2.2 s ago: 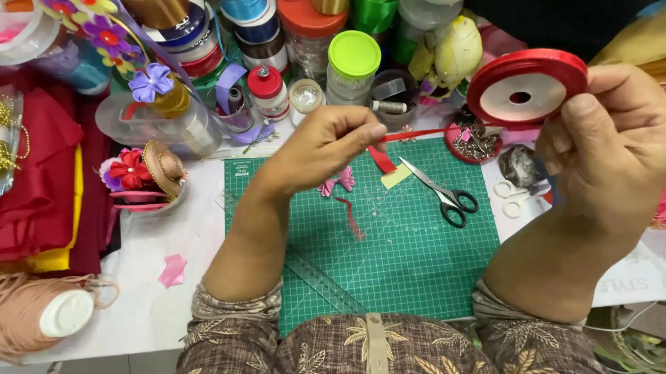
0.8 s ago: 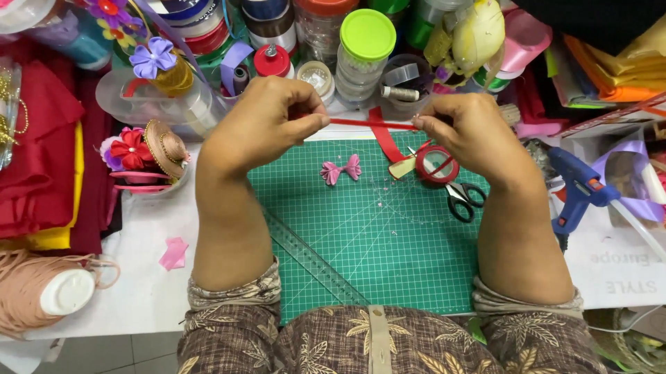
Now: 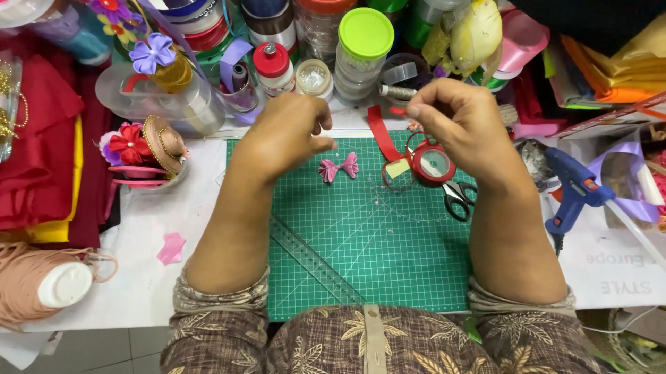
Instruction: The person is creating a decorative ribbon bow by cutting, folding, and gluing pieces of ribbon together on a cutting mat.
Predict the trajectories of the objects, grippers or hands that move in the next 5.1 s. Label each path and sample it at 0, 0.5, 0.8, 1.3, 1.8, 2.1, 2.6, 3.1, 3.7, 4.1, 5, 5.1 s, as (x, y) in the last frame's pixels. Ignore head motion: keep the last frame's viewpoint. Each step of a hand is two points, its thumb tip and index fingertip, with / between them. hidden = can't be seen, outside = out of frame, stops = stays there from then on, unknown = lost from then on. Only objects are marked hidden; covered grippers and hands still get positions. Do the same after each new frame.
pink pleated ribbon bow: (338, 167) (348, 165) (349, 141) (399, 82) (410, 95) (413, 95) (405, 101) (408, 117) (418, 136) (414, 126) (408, 100) (407, 101)
left hand: (326, 142)/(324, 129) (328, 179)/(337, 158) (344, 153)/(344, 141) (392, 96)/(397, 84) (405, 110)/(409, 92) (408, 104)/(410, 93) (403, 98)/(405, 97) (403, 115)/(405, 114) (414, 132)/(410, 127) (416, 122)/(414, 97) (407, 110)/(387, 51) (406, 111)/(387, 48)
right hand: (407, 110)/(405, 113) (487, 68)/(491, 53) (471, 85)/(478, 64) (413, 108)/(411, 98) (408, 107)/(421, 96) (408, 105)/(425, 97) (407, 107)/(428, 100) (409, 114)/(427, 97) (412, 132)/(419, 118) (404, 123)/(404, 112) (408, 100)/(411, 107) (409, 101)/(411, 107)

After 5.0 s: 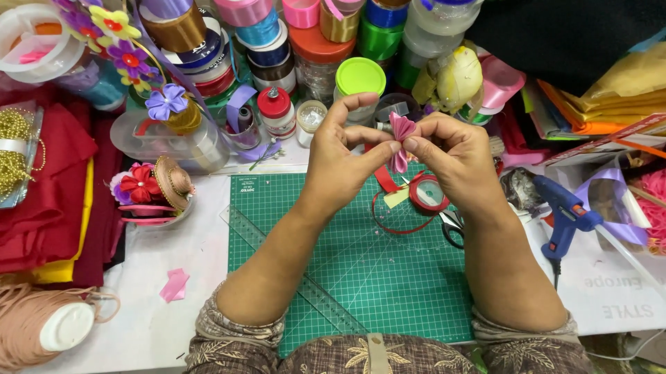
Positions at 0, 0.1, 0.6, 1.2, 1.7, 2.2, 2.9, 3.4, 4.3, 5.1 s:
pink pleated ribbon bow: (401, 141) (399, 142) (398, 141) (394, 134) (388, 132) (396, 133) (403, 143) (405, 144) (418, 124) (414, 126)
left hand: (400, 147)/(379, 96) (399, 148)/(379, 94) (392, 149)/(372, 85) (388, 148)/(367, 80) (387, 138)/(353, 74) (393, 137)/(361, 74) (403, 147)/(373, 75) (404, 149)/(377, 74) (406, 145)/(384, 105) (391, 150)/(387, 97)
right hand: (401, 138)/(404, 144) (402, 139)/(403, 144) (403, 137)/(404, 145) (401, 136)/(400, 139) (394, 152)/(399, 130) (401, 144)/(406, 136) (416, 147)/(413, 144) (413, 148)/(413, 153) (414, 132)/(411, 134) (411, 134)/(411, 139)

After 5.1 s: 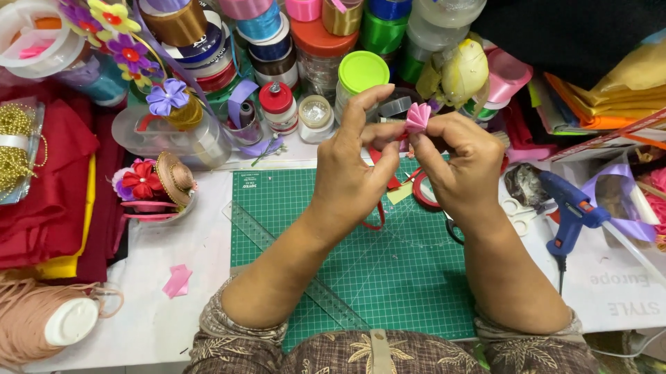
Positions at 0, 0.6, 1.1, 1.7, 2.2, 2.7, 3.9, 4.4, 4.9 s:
pink pleated ribbon bow: (417, 122) (406, 155) (361, 158) (352, 164) (364, 149) (386, 136) (397, 126) (400, 124) (409, 112)
left hand: (393, 146)/(390, 91) (385, 148)/(384, 90) (356, 153)/(366, 133) (339, 158)/(349, 157) (364, 157)/(363, 143) (388, 147)/(384, 137) (392, 137)/(395, 137) (393, 135)/(394, 140) (396, 125)/(404, 136)
right hand: (414, 130)/(414, 134) (410, 130)/(403, 125) (379, 160)/(368, 148) (366, 169)/(357, 162) (365, 154)/(361, 150) (386, 136)/(386, 135) (397, 131)/(396, 135) (398, 131)/(397, 138) (404, 123)/(405, 131)

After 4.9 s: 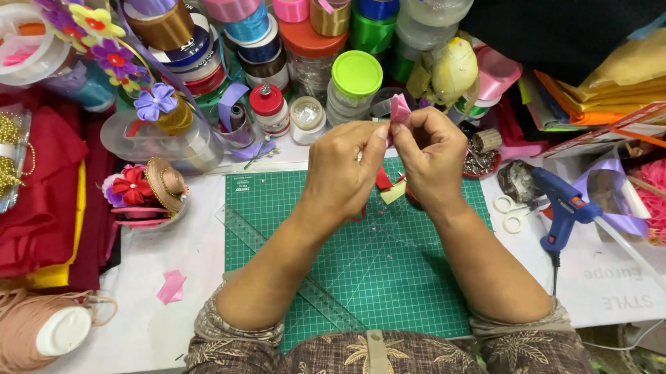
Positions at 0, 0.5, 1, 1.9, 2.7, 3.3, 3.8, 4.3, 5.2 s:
pink pleated ribbon bow: (399, 112) (396, 126) (387, 127) (386, 133) (396, 139) (395, 136) (392, 134) (386, 135) (392, 139)
left hand: (385, 125)/(394, 137) (394, 133)/(390, 127) (388, 130)/(389, 124) (386, 135)/(392, 139) (389, 147)/(379, 120) (381, 148)/(374, 103) (375, 144)/(366, 81) (379, 135)/(351, 73) (389, 142)/(354, 68)
right hand: (395, 123)/(396, 130) (389, 125)/(390, 132) (389, 127)/(390, 130) (392, 132)/(393, 136) (383, 146)/(392, 141) (385, 139)/(391, 140) (384, 139)/(388, 143) (390, 138)/(393, 147) (392, 141)/(398, 141)

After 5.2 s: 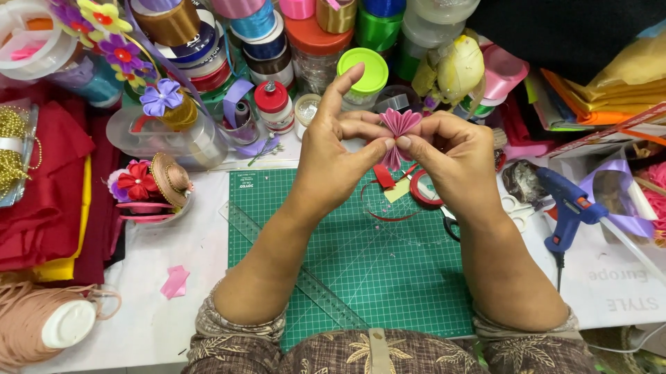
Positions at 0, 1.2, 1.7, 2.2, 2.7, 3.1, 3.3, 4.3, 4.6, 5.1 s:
spool of thin red ribbon: (427, 188) (427, 188) (427, 188) (427, 188) (427, 188) (427, 188) (427, 188) (427, 188) (447, 195) (472, 192)
pink pleated ribbon bow: (398, 137) (394, 143) (393, 140) (382, 139) (393, 174) (384, 194) (378, 190) (376, 204) (371, 203) (364, 195)
black-handled scissors: (450, 220) (450, 220) (450, 220) (450, 220) (450, 220) (450, 220) (450, 220) (455, 204) (468, 223) (485, 226)
left hand: (394, 139)/(360, 65) (392, 144)/(357, 66) (393, 140)/(353, 58) (384, 140)/(351, 66) (394, 178)/(382, 105) (382, 199)/(365, 144) (378, 193)/(353, 154) (376, 208)/(344, 152) (373, 205)/(344, 153) (364, 196)/(331, 153)
right hand: (397, 139)/(404, 139) (396, 146)/(401, 149) (396, 142)/(399, 146) (403, 362)/(344, 342) outside/(380, 373) (420, 302)/(389, 301) (445, 372)/(409, 370) (464, 214)/(467, 204) (478, 235)/(493, 232) (492, 241)/(498, 243)

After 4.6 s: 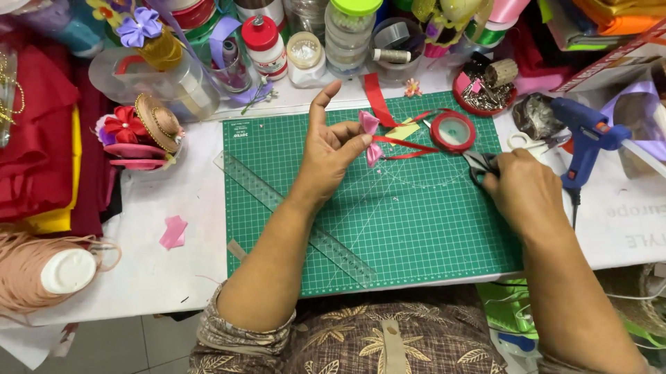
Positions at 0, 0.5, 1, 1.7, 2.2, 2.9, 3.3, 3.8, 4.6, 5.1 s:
spool of thin red ribbon: (453, 132) (480, 128) (467, 137) stops
pink pleated ribbon bow: (370, 137) (363, 131) (357, 126) (372, 137) (373, 136) (374, 135) (373, 135) (369, 132) (380, 147) (381, 148)
black-handled scissors: (476, 163) (494, 166) (469, 205) (410, 201) (411, 201) (404, 202) (403, 202) (440, 172) (443, 179) (443, 179)
left hand: (371, 137)/(339, 84) (362, 130)/(326, 86) (355, 126)/(321, 90) (371, 136)/(335, 90) (375, 136)/(338, 89) (374, 135)/(337, 97) (374, 134)/(337, 97) (368, 133)/(343, 104) (376, 148)/(362, 96) (376, 150)/(360, 96)
right hand: (487, 178)/(503, 174) (502, 184)/(508, 186) (480, 244)/(476, 232) (411, 232)/(412, 226) (410, 234)/(417, 229) (400, 227)/(410, 223) (398, 226)/(406, 223) (453, 203)/(459, 196) (577, 159)/(620, 153) (583, 154)/(565, 159)

